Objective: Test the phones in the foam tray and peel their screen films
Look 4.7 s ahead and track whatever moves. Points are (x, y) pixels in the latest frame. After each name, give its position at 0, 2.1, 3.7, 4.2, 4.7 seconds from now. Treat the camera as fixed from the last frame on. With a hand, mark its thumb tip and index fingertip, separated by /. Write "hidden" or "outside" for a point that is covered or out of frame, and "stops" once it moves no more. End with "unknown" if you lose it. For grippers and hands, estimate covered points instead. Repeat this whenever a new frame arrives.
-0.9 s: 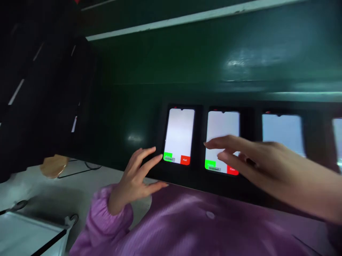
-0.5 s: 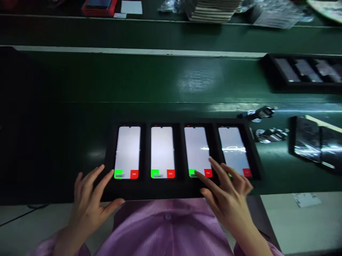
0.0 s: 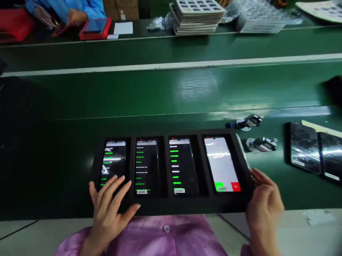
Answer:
black smartphone with white label: (222, 164) (222, 164) (201, 158) (274, 174) (253, 156)
left hand: (130, 195)/(128, 180) (117, 196)/(109, 177) unknown
right hand: (264, 189)/(257, 169) (188, 185)/(189, 172) (207, 156)/(213, 150) (288, 178)/(276, 160) unknown

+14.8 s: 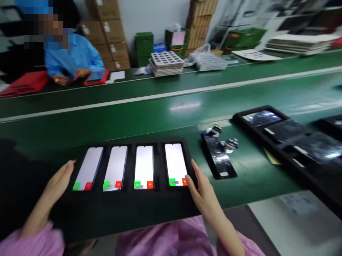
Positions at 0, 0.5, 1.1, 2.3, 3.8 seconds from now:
black foam tray holding four phones: (131, 169) (154, 171) stops
clear screen film with label: (176, 165) (192, 168) (192, 168) (192, 168) (190, 154)
clear screen film with label: (144, 167) (159, 176) stops
clear screen film with label: (115, 168) (137, 173) stops
clear screen film with label: (88, 169) (101, 171) stops
left hand: (77, 160)/(87, 162) (136, 161)/(137, 156) (149, 156)/(148, 154) (178, 153)/(179, 152) (152, 155)/(148, 154)
right hand: (189, 175)/(192, 161) (234, 151)/(230, 146) (238, 145)/(244, 139) (236, 147)/(239, 140) (195, 147)/(197, 149)

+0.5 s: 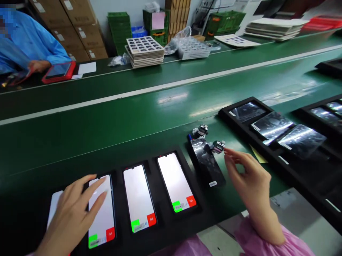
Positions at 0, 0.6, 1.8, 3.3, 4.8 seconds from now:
clear screen film with label: (176, 182) (176, 182) (176, 182) (173, 165) (180, 179)
clear screen film with label: (139, 198) (139, 198) (139, 198) (139, 198) (149, 194)
left hand: (106, 187)/(110, 177) (126, 175)/(126, 170) (160, 165)/(161, 163) (128, 174)/(125, 171) (96, 189)/(104, 183)
right hand: (220, 161)/(216, 153) (223, 149)/(229, 140) (222, 151)/(225, 142) (178, 159)/(180, 161) (157, 223)/(155, 218)

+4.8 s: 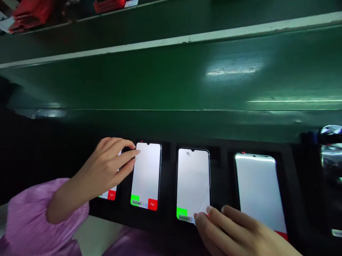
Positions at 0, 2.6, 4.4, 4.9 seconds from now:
clear screen film with label: (193, 186) (191, 177) stops
clear screen film with label: (111, 185) (111, 185) (111, 185) (103, 137)
left hand: (133, 157)/(141, 152) (99, 148)/(103, 141) (84, 149)/(88, 143) (112, 208)/(87, 176)

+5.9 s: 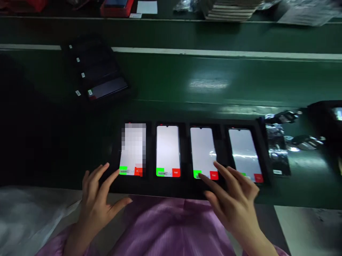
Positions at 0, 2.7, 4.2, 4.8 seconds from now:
left hand: (128, 191)/(119, 170) (149, 179)/(146, 159) (130, 178)/(127, 160) (158, 155)/(157, 143)
right hand: (204, 187)/(198, 177) (209, 178)/(212, 161) (242, 189)/(238, 170) (205, 158)/(205, 146)

